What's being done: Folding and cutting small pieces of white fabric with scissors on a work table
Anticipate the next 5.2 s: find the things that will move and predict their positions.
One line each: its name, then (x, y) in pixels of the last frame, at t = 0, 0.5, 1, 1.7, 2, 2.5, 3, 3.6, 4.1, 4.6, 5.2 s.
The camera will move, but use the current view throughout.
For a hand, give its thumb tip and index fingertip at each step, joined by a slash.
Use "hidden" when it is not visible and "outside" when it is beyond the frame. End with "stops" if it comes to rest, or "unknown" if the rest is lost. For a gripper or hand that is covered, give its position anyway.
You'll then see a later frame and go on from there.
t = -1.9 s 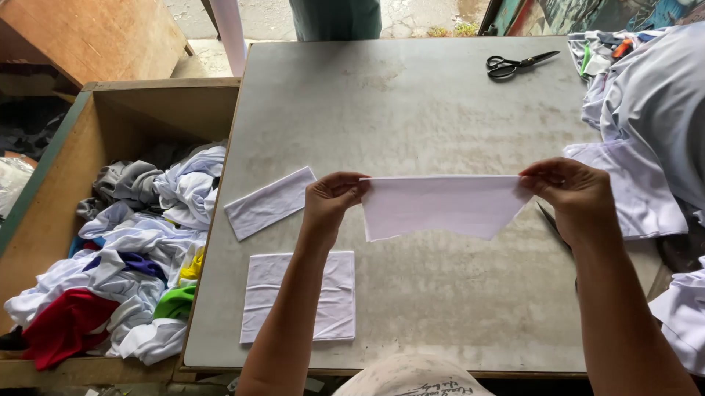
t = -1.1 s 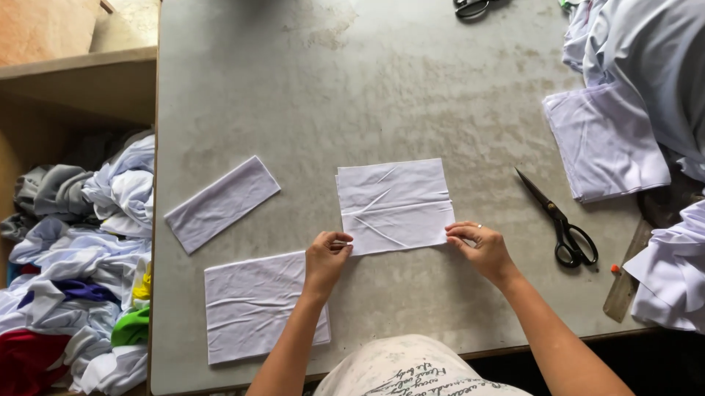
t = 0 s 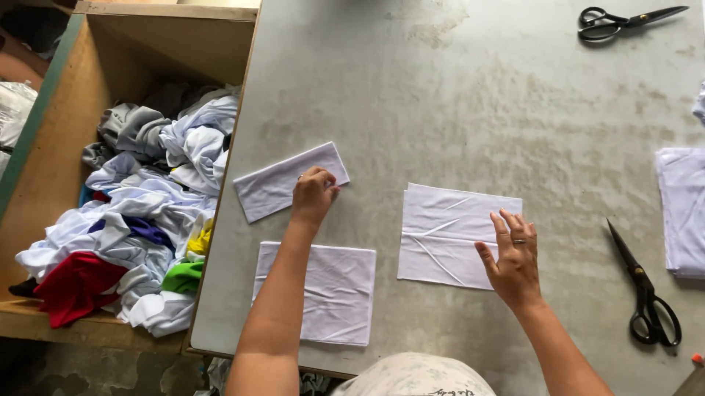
white fabric piece with centre crease: (286, 181) (289, 177) (292, 169) (291, 165) (298, 159) (426, 163) (542, 220) (497, 212) (467, 228) (466, 235) (464, 235)
left hand: (339, 190)/(334, 184) (331, 174)/(330, 174) (307, 138)/(314, 136) (326, 190)/(320, 182) (312, 170)/(313, 164) (340, 159)/(339, 149) (441, 162)/(436, 158) (441, 160)/(435, 157) (411, 258)/(408, 251) (411, 274)/(412, 269) (407, 274)/(410, 268)
right hand: (475, 245)/(492, 215) (443, 211)/(444, 202) (345, 177)/(342, 174) (339, 175)/(340, 172) (333, 151)/(334, 147) (498, 116)/(492, 115) outside (608, 182)/(613, 179) (528, 267)/(529, 264) (522, 281)/(526, 275) (520, 284)/(524, 280)

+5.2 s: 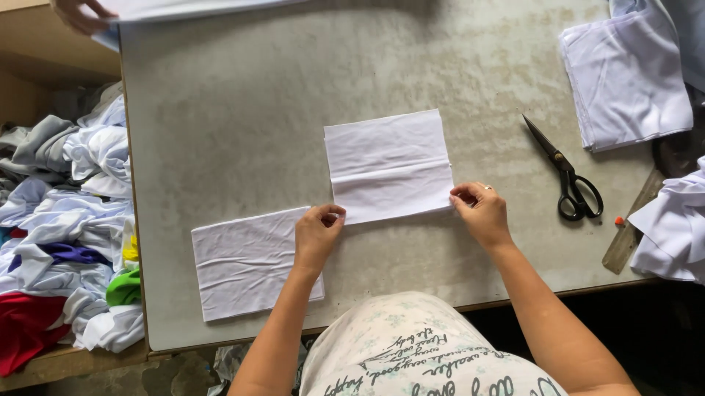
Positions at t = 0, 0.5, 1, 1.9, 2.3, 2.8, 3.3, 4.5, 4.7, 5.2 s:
white fabric piece with centre crease: (389, 167) (389, 169) (396, 195) stops
wrinkled white fabric piece: (256, 264) (256, 264) (256, 264) (256, 264) (256, 264) (251, 263) (251, 265) (303, 281) (377, 240) (388, 191)
left hand: (342, 221)/(344, 215) (341, 225)/(343, 211) (387, 204)/(371, 168) (377, 205)/(353, 170) (316, 263)/(302, 258) (305, 259)/(294, 260) (298, 286)/(288, 280) (311, 281)/(305, 264) (322, 245)/(322, 235) (345, 240)/(349, 228)
right hand: (450, 200)/(452, 195) (449, 205)/(451, 203) (408, 191)/(415, 159) (401, 214)/(416, 170) (350, 225)/(360, 222) (307, 272)/(311, 259) (314, 272)/(316, 263) (332, 254)/(326, 257) (415, 205)/(407, 203) (465, 209)/(454, 192)

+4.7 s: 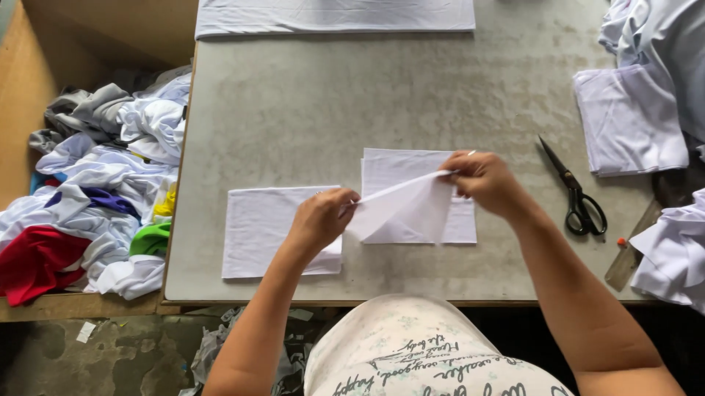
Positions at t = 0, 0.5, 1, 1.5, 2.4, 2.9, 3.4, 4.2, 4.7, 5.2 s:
wrinkled white fabric piece: (404, 209) (416, 172) (417, 199) (419, 199) (419, 201) (416, 204) (412, 223) (413, 217) stops
large black tailor scissors: (574, 189) (574, 189) (574, 189) (574, 189) (574, 189) (574, 189) (574, 189) (565, 202) (530, 195) (518, 194)
left hand: (352, 210)/(354, 201) (374, 209)/(379, 198) (373, 232)/(370, 223) (375, 235)/(367, 225) (372, 232)/(365, 224) (372, 242)/(374, 243) (378, 255)/(378, 246) (470, 228)/(439, 186) (472, 213)/(458, 184) (469, 209)/(455, 185)
right hand: (444, 180)/(437, 177) (484, 199)/(476, 182) (471, 228)/(470, 218) (472, 232)/(476, 224) (480, 235)/(484, 229) (472, 239)/(471, 237) (498, 243)/(500, 234) (581, 225)/(590, 231) (557, 207)/(567, 205) (544, 209)/(563, 201)

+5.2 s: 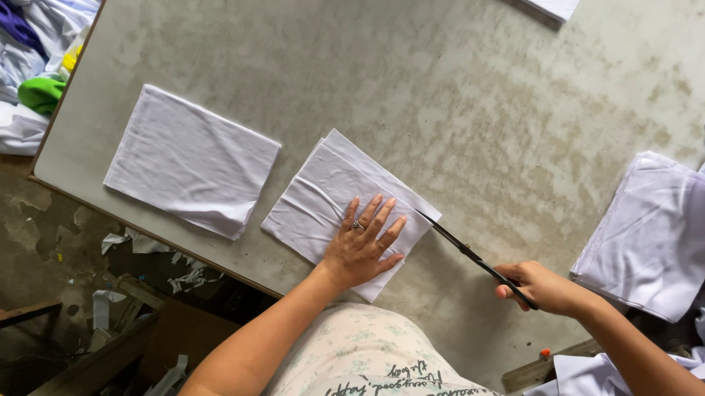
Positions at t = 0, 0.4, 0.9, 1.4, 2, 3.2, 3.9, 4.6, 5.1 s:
large black tailor scissors: (476, 257) (478, 257) (461, 245) (443, 233) (429, 223) (422, 219) (407, 207) (389, 194) (377, 186)
left hand: (405, 253)/(405, 219) (405, 254)/(405, 220) (403, 254)/(400, 222) (403, 254)/(399, 221) (404, 255)/(399, 221) (386, 235)/(377, 199) (365, 215)/(331, 163) stops
right hand: (489, 291)/(515, 294) (491, 291)/(520, 291) (484, 275)/(508, 279) (454, 266)/(492, 263) (440, 255)/(467, 263) (435, 253)/(457, 259) (416, 241)/(445, 248) (394, 226)/(424, 237) (377, 216)/(411, 225)

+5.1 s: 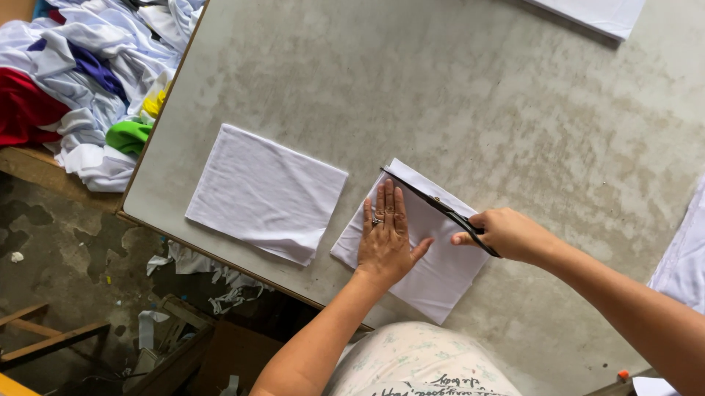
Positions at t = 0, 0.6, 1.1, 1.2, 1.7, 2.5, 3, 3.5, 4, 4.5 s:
large black tailor scissors: (443, 209) (532, 221) (593, 292) (597, 292) (595, 298) stops
left hand: (433, 241)/(398, 190) (339, 216)/(339, 211) (365, 215)/(352, 197) (338, 214)/(325, 206) (318, 202)/(313, 201) (313, 201)/(313, 199) stops
right hand: (450, 240)/(484, 248) (524, 259)/(542, 265) (576, 339)/(600, 342) (565, 332)/(593, 326) (352, 257)/(355, 244) (322, 207)/(327, 203) (313, 209)/(329, 196) (318, 212)/(326, 199) (305, 204)/(312, 203) (307, 200)/(314, 201)

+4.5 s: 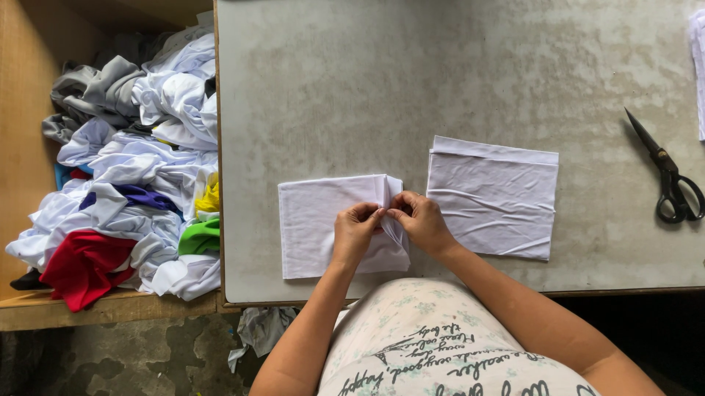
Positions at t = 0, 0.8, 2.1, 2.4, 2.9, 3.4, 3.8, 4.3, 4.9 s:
narrow white fabric strip: (496, 151) (496, 151) (496, 151) (496, 151) (496, 151) (489, 151) (584, 155) stops
left hand: (383, 208)/(381, 207) (384, 207)/(382, 208) (387, 210)/(383, 209) (387, 209)/(384, 208) (388, 213)/(392, 190) (438, 208)/(426, 205) (444, 206)/(435, 190) (459, 215)/(448, 178) (458, 208)/(439, 174)
right hand: (384, 210)/(390, 208) (387, 214)/(392, 212) (397, 211)/(398, 209) (400, 212)/(401, 205) (471, 174)/(467, 159) (526, 156)/(528, 154) (566, 205)/(571, 202) (456, 198)/(461, 196) (459, 196)/(468, 190)

